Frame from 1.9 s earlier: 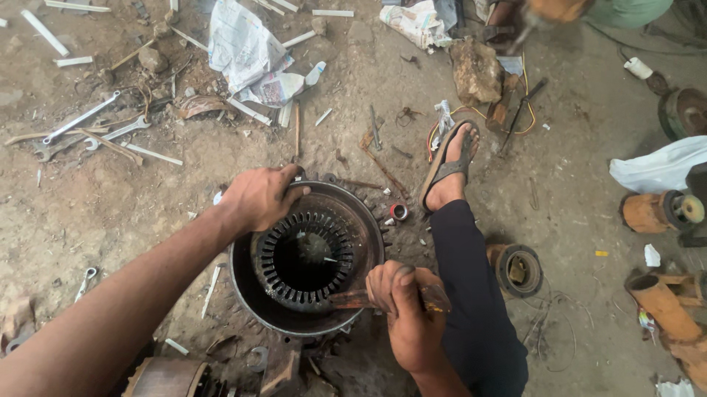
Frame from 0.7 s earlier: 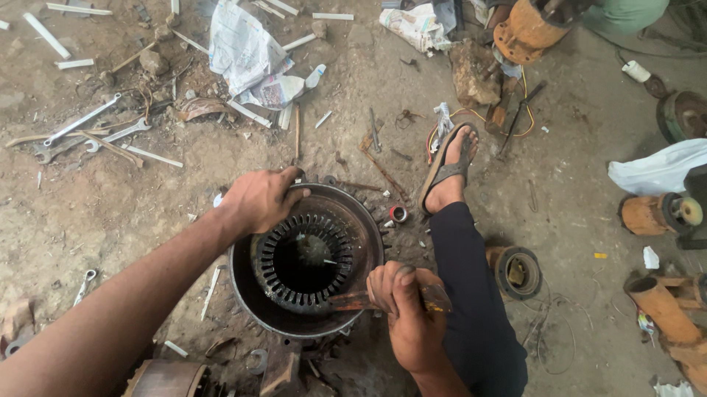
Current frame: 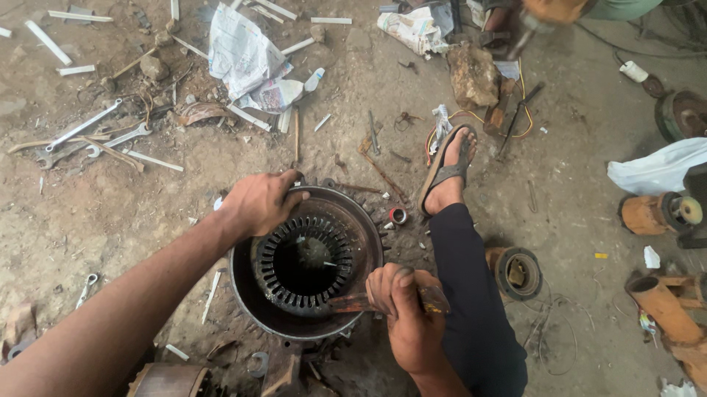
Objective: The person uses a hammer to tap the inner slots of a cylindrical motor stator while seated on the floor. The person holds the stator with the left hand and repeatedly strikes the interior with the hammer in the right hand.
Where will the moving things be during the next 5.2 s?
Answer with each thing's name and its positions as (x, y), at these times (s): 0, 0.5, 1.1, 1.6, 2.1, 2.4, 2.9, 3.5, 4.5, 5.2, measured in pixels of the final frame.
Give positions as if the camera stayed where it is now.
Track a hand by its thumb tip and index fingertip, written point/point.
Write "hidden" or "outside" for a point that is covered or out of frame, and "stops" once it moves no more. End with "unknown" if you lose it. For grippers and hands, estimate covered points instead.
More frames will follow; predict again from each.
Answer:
right hand: (405, 271)/(396, 312) (404, 267)/(394, 307) (406, 264)/(394, 305) (402, 263)/(393, 306) (404, 263)/(395, 304) (403, 261)/(393, 302) (405, 261)/(395, 303) (406, 260)/(396, 302) (406, 263)/(396, 303) (418, 262)/(407, 304)

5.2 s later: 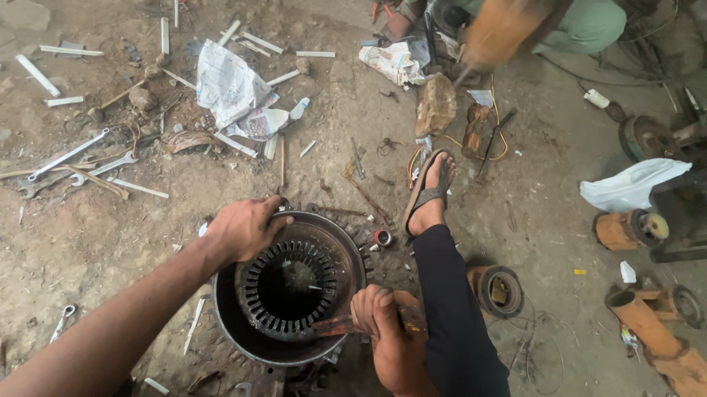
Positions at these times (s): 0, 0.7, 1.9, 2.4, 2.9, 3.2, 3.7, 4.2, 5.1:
rusty flat metal bar tool: (370, 323) (368, 324) (319, 301) (252, 311) (284, 307) (256, 304) (271, 304) (305, 258) (147, 279)
left hand: (293, 219)/(277, 218) (290, 220)/(274, 222) (256, 208)/(244, 200) (237, 209)/(226, 202) (247, 214)/(235, 210) (240, 209)/(230, 201) (238, 213)/(227, 206) (265, 199)/(254, 190) (209, 207)/(202, 195)
right hand: (386, 288)/(379, 330) (384, 290)/(377, 331) (355, 274)/(336, 312) (263, 291)/(273, 325) (313, 273)/(302, 318) (267, 285)/(271, 320) (304, 270)/(288, 314) (328, 224)/(310, 267) (136, 232)/(166, 286)

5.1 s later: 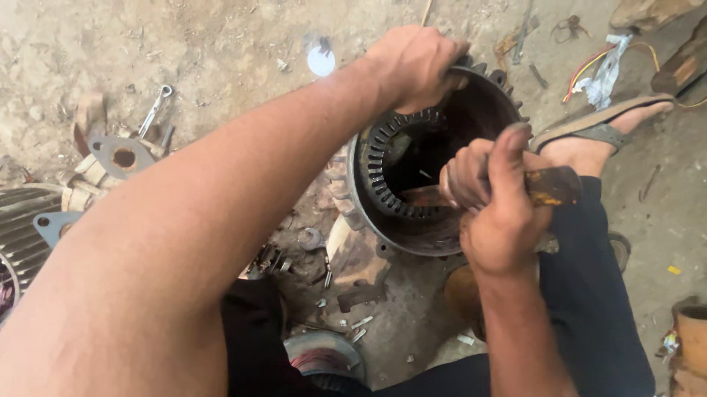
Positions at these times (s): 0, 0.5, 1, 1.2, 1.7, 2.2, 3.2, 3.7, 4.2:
rusty flat metal bar tool: (490, 191) (549, 217) (567, 183) (507, 153) (466, 124) (484, 129) (493, 228) (497, 243) (529, 287)
left hand: (465, 82)/(452, 58) (482, 90)/(468, 66) (499, 93)/(487, 73) (480, 87)/(470, 84) (460, 110)/(458, 102) (459, 95)/(458, 81) (508, 87)/(466, 71) (523, 89)/(480, 72) (527, 99)/(485, 79)
right hand: (535, 127)/(493, 203) (643, 175)/(559, 232) (609, 119)/(558, 181) (528, 67)/(527, 122) (477, 33)/(486, 79) (483, 38)/(496, 101) (495, 203)/(468, 246) (497, 190)/(473, 241) (531, 243)/(491, 285)

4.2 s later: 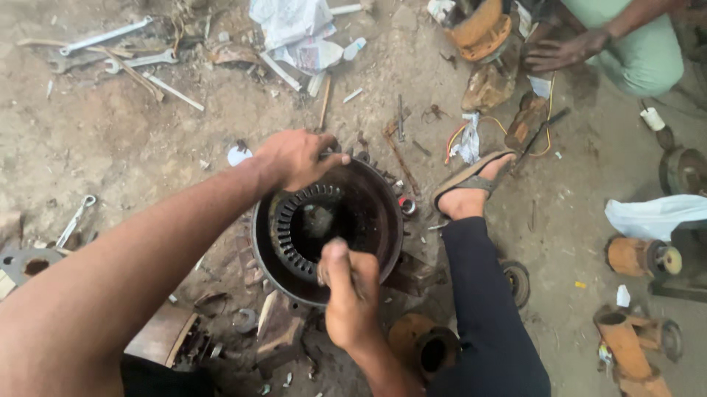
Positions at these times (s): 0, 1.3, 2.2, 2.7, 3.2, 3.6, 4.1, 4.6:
rusty flat metal bar tool: (351, 278) (375, 283) (364, 266) (369, 254) (353, 250) (344, 244) hidden hidden
left hand: (348, 159)/(329, 150) (352, 154)/(331, 141) (349, 149)/(333, 133) (345, 148)/(326, 136) (350, 139)/(336, 119) (365, 140)/(346, 125) (357, 147)/(338, 138) (344, 144)/(328, 129)
right hand: (340, 245)/(332, 285) (377, 256)/(358, 290) (358, 234)/(344, 272) (395, 212)/(382, 257) (327, 225)/(319, 244) (336, 226)/(328, 240) unknown

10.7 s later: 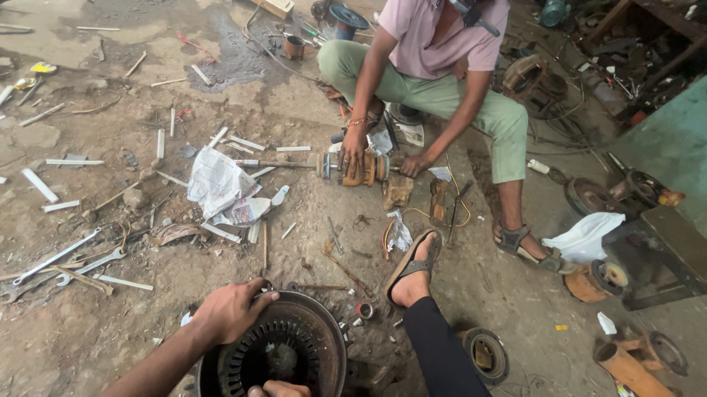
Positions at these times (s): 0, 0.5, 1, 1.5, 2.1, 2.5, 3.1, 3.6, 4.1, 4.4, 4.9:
left hand: (275, 293)/(261, 287) (270, 296)/(258, 290) (264, 298)/(254, 288) (262, 301)/(249, 296) (266, 299)/(254, 291) (265, 299)/(254, 294) (259, 300)/(248, 294) (310, 256)/(307, 228) (291, 237)/(286, 230) (269, 280)/(260, 261) (238, 329)/(247, 289)
right hand: (363, 290)/(364, 302) (291, 350)/(294, 358) (251, 386)/(259, 391) (258, 379)/outside (259, 374)/outside (249, 382)/outside (271, 383)/outside outside/(276, 390) (281, 392)/(284, 387) (284, 386)/outside (278, 376)/outside

